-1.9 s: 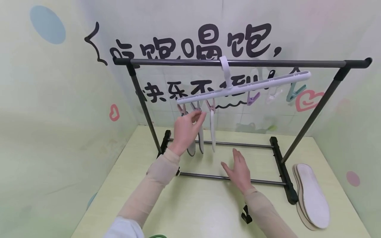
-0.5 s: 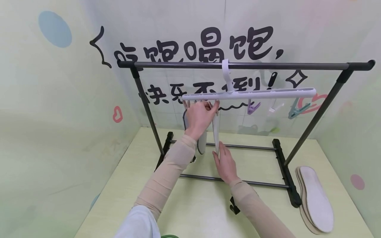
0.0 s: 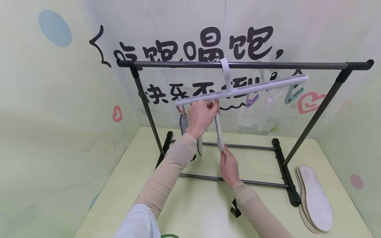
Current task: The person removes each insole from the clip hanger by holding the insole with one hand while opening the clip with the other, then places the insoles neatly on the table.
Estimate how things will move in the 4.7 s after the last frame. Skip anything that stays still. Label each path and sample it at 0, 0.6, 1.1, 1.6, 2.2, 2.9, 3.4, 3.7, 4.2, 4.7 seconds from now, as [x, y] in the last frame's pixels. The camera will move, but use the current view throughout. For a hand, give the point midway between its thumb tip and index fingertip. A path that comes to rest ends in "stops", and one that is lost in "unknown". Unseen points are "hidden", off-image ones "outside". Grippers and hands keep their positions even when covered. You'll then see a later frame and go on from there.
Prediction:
white insole: [219, 133] [232, 140] [239, 145] [248, 148] [268, 155] [303, 175] [321, 186] [319, 191] [314, 194] [315, 194]
left hand: [211, 107] [211, 107] [211, 109] [209, 109] [198, 126] [193, 139] [190, 143] [189, 145] [187, 147] [186, 147]
right hand: [218, 148] [228, 156] [235, 163] [245, 165] [264, 175] [301, 195] [324, 204] [325, 206] [322, 207] [326, 207]

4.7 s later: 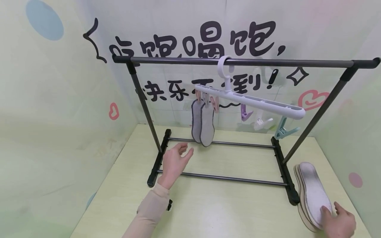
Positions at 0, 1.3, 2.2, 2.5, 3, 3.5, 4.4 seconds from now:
left hand: [186, 146] [181, 125] [182, 110] [182, 107] [189, 103] [197, 101] [200, 102]
right hand: [325, 205] [233, 157] [203, 142] [199, 139] [199, 136] [198, 134] [199, 138]

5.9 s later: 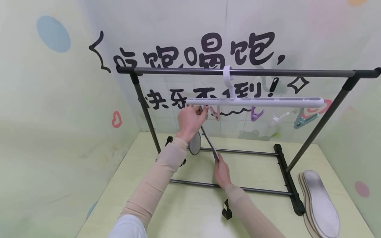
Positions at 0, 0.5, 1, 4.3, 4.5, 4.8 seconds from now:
navy and gray insole: [210, 142] [228, 149] [237, 156] hidden [323, 203] [321, 203]
left hand: [200, 113] [202, 114] [200, 114] [181, 161] stops
right hand: [212, 156] [219, 163] [230, 172] unknown

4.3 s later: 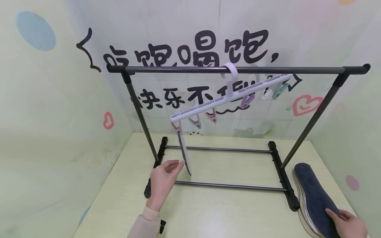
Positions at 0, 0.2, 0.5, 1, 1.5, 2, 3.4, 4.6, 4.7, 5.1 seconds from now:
navy and gray insole: [185, 151] [185, 151] [185, 151] [185, 151] [185, 151] [185, 151] [186, 153] [201, 157] [203, 156] [209, 160]
left hand: [177, 162] [177, 162] [175, 160] [167, 154] [161, 142] [166, 131] [176, 125] [174, 122] stops

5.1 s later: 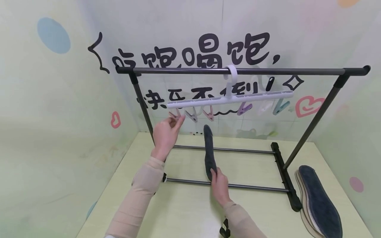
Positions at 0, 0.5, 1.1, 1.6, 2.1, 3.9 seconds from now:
navy and gray insole: [210, 153] [216, 154] [221, 160] [234, 166] [257, 173] hidden
left hand: [176, 119] [175, 129] [177, 148] [176, 159] [175, 169] [175, 171]
right hand: [206, 169] [212, 170] [220, 176] [232, 183] [257, 190] unknown

